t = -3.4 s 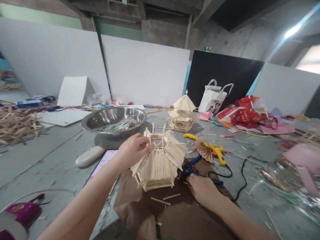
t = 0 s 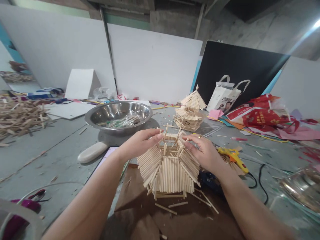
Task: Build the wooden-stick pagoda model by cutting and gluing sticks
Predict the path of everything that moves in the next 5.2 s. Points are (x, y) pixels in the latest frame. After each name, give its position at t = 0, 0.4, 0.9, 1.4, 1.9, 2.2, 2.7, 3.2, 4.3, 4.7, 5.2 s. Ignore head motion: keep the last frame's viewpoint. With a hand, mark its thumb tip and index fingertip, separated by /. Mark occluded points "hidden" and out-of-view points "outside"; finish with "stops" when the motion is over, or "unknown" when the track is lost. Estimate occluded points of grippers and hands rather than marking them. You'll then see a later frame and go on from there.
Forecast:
left hand: (162, 136)/(166, 133) (157, 150)/(159, 139) unknown
right hand: (185, 143)/(181, 139) (185, 157)/(181, 141) (194, 143)/(191, 143) (186, 134)/(185, 142) (181, 135)/(181, 142) (183, 138)/(183, 142) (200, 148)/(195, 145) (195, 160)/(184, 155) (191, 156)/(186, 156) (190, 155)/(189, 158) (197, 157)/(200, 160)

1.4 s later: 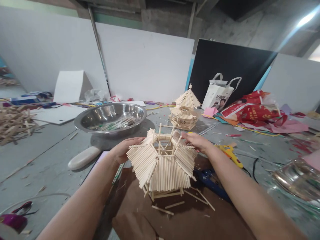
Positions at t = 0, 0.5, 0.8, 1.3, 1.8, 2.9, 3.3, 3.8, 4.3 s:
right hand: (181, 134)/(181, 142) (176, 135)/(176, 142) (178, 138)/(179, 142) (194, 147)/(189, 145) (190, 159)/(179, 155) (186, 156)/(181, 157) (185, 155)/(185, 158) (191, 157)/(194, 159) (191, 165)/(190, 161)

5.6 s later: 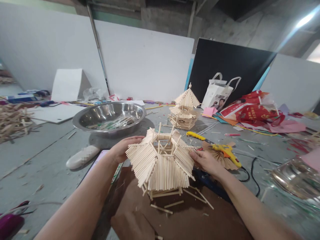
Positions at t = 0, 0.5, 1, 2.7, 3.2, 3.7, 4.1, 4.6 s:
left hand: (142, 141)/(146, 138) (142, 141)/(146, 138) (142, 141)/(146, 138) (137, 139)/(139, 137) stops
right hand: (190, 153)/(196, 162) (191, 153)/(197, 163) (195, 149)/(195, 155) unknown

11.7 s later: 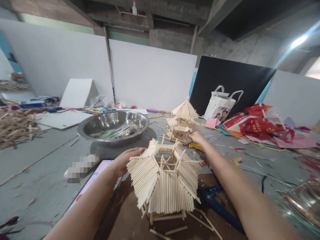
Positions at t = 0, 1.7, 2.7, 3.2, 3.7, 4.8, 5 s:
short wooden stick: hidden hidden (163, 142) (160, 145) (160, 145) (204, 150) (214, 189)
left hand: (144, 150)/(148, 150) (159, 142)/(160, 139) (160, 150)/(166, 142) (162, 157)/(164, 144) (163, 160)/(166, 144) (164, 156)/(165, 138) (165, 149)/(168, 139)

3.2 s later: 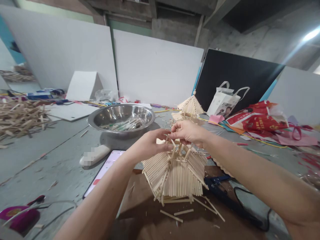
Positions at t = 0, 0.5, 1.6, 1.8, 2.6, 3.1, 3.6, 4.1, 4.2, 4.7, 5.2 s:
short wooden stick: (170, 135) (170, 136) (213, 141) (219, 176) hidden hidden hidden hidden hidden hidden hidden
thin wooden stick: (183, 212) (183, 212) (183, 212) (183, 212) (183, 212) (190, 215) (210, 163) (175, 140) (174, 140) (172, 142) (173, 143)
left hand: (173, 147)/(173, 135) (174, 149)/(175, 135) (175, 146)/(174, 130) (176, 139)/(176, 131) (175, 142)/(176, 135) (173, 140)/(176, 130) (169, 142)/(178, 135) (168, 141)/(171, 132) (168, 141)/(171, 132) (169, 142)/(172, 134) (174, 149)/(172, 134)
right hand: (168, 138)/(172, 133) (168, 137)/(172, 134) (207, 134)/(212, 131) (214, 168)/(216, 168) (203, 214)/(201, 214) (199, 216)/(200, 221) (211, 169)/(212, 173) (179, 143)/(187, 143) (179, 143)/(187, 143) (178, 145)/(183, 144) (176, 145)/(182, 144)

